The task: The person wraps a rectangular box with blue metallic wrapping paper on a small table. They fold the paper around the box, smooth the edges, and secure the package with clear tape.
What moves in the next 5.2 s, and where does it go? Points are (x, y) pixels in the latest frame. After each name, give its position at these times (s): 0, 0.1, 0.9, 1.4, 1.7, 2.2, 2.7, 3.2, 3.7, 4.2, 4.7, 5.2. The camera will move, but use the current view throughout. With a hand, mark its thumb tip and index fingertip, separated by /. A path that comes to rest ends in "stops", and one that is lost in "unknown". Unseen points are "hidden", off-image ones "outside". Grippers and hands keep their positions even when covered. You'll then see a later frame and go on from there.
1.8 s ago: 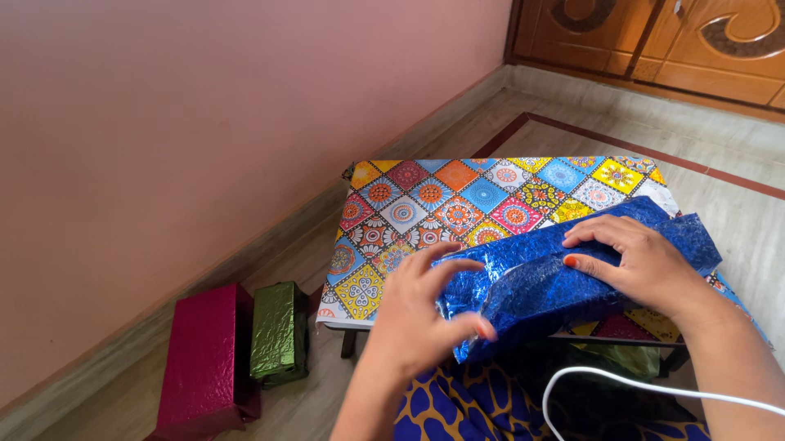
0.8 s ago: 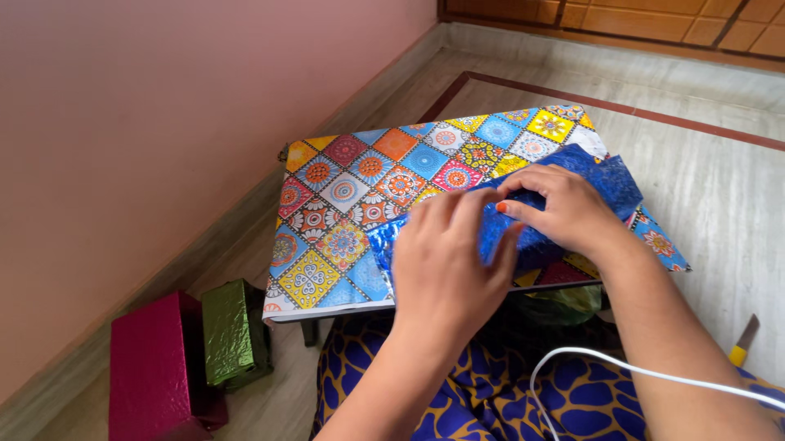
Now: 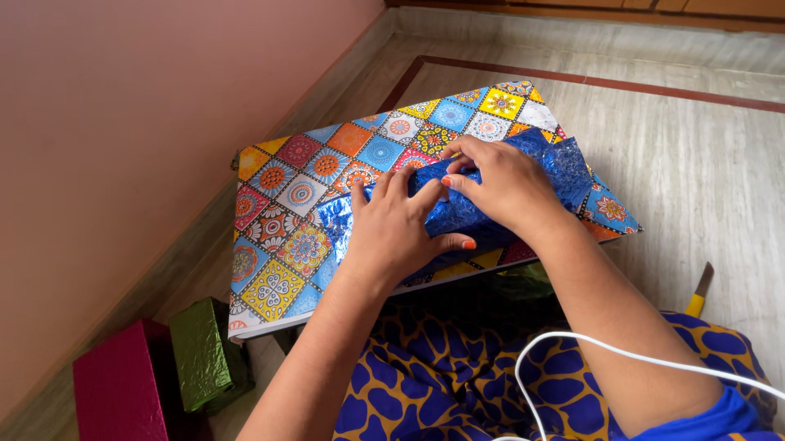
piece of clear tape: hidden hidden hidden hidden hidden hidden (602, 208) (647, 138) (444, 174) (450, 186) (452, 188) hidden
left hand: (474, 246)/(438, 182) (473, 249)/(437, 186) (445, 239)/(427, 194) (441, 241)/(424, 200) (445, 240)/(427, 196) (447, 239)/(431, 196) (448, 235)/(428, 194) (453, 233)/(429, 195) (460, 232)/(432, 193) (463, 232)/(436, 193) stops
right hand: (449, 182)/(451, 158) (448, 181)/(453, 154) (526, 189)/(540, 172) (672, 211)/(671, 208) (651, 195)/(651, 189) (612, 258)/(620, 243) (612, 209)/(605, 208) (656, 137)/(650, 140) (450, 169)/(455, 158) (462, 189)/(458, 174) (473, 210)/(458, 189) (462, 169)/(457, 180)

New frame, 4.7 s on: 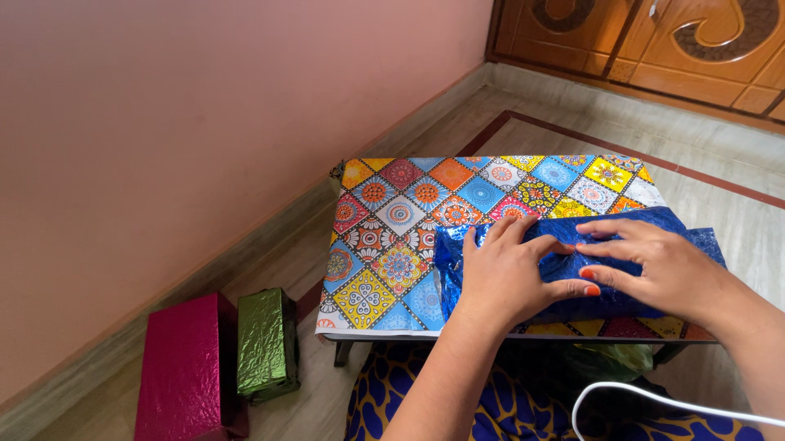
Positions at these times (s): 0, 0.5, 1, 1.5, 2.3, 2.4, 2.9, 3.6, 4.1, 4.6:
left hand: (596, 296)/(562, 251) (594, 301)/(561, 251) (594, 299)/(561, 250) (595, 299)/(562, 252) (549, 312)/(566, 241) (541, 310)/(563, 238) (641, 263)/(626, 228) (652, 264)/(626, 239) (642, 267)/(637, 259) (643, 270)/(632, 259)
right hand: (595, 274)/(580, 250) (598, 233)/(581, 240) (582, 227)/(581, 208) (569, 226)/(578, 201) (670, 298)/(702, 261) (662, 303)/(693, 268) (700, 260)/(717, 243) (644, 243)/(641, 239) stops

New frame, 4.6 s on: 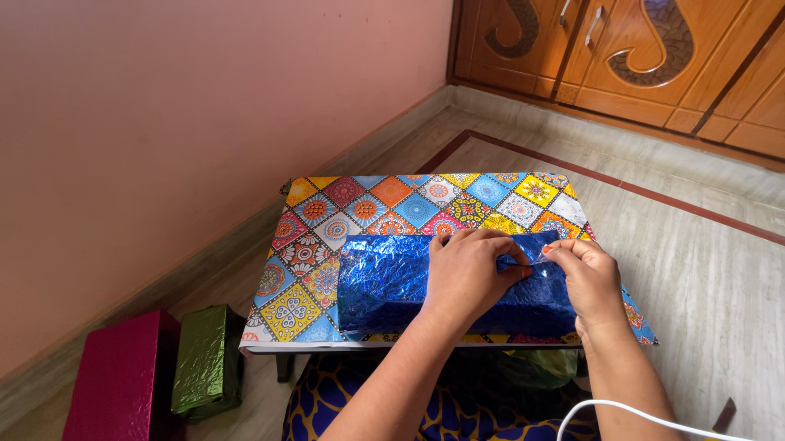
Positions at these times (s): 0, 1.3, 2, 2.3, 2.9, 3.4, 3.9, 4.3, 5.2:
left hand: (527, 276)/(518, 266) (522, 268)/(528, 255) (522, 269)/(525, 252) (521, 268)/(525, 252) (521, 266)/(536, 258) (515, 263)/(532, 209) (516, 263)/(532, 211) (518, 263)/(535, 211) (519, 265)/(527, 242)
right hand: (551, 252)/(546, 252) (543, 267)/(545, 255) (580, 280)/(545, 257) (610, 268)/(562, 255) (610, 302)/(596, 289) (639, 323)/(638, 316) (602, 337)/(608, 311) (598, 330)/(596, 321) (564, 266)/(559, 252)

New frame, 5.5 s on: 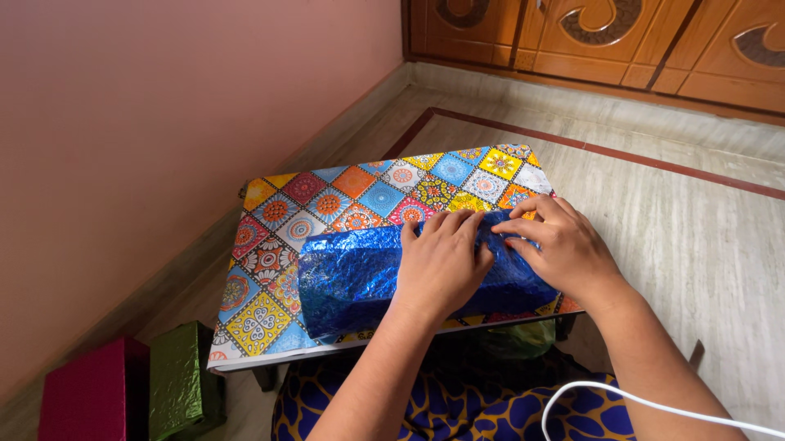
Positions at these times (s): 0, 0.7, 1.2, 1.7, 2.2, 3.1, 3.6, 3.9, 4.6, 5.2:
piece of clear tape: (512, 239) (507, 239) (513, 241) (645, 252) hidden hidden hidden hidden hidden hidden
left hand: (485, 246)/(478, 215) (485, 250)/(491, 223) stops
right hand: (510, 245)/(501, 231) (513, 233)/(513, 230) (517, 232)/(509, 234) (655, 256)/(662, 250) (661, 267)/(653, 265) (638, 272)/(661, 267) (641, 268)/(663, 264) (658, 260)/(659, 271) (659, 264)/(660, 260) (652, 278)/(662, 283)

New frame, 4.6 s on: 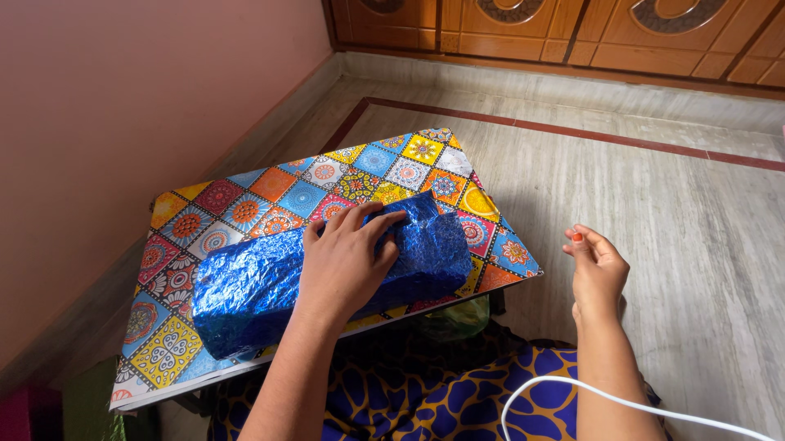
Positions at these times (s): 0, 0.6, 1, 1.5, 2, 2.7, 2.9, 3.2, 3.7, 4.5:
right hand: (574, 235)/(575, 231) (571, 249)/(580, 253) (556, 238)/(552, 236) (566, 244)/(569, 254) (541, 243)/(546, 239) (520, 257)/(521, 247) (523, 249)/(521, 244) (512, 257)/(518, 244) (521, 247)/(521, 238) (512, 219)/(510, 225)

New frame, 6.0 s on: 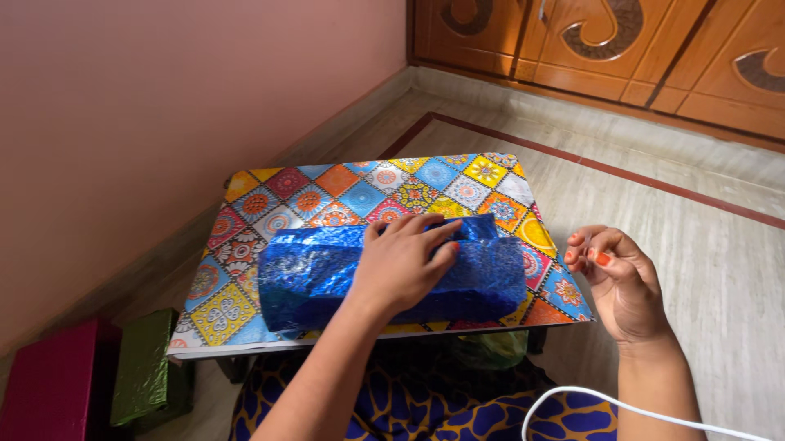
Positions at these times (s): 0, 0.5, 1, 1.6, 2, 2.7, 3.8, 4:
piece of clear tape: (585, 258) (477, 246) (466, 242) (482, 246) (524, 233) (457, 253) (464, 235) hidden
left hand: (452, 250)/(455, 223) (450, 249)/(439, 232) (446, 244)/(442, 235) (445, 245)/(437, 243) (425, 228)/(425, 212) (426, 263)/(416, 200) (438, 259)/(435, 258) (441, 255)/(433, 247)
right hand: (601, 257)/(593, 258) (484, 243)/(485, 246) (470, 244)/(477, 243) (502, 236)/(499, 236) (537, 228)/(530, 230) (464, 245)/(464, 244) (464, 231)/(475, 230) (483, 226)/(492, 224)

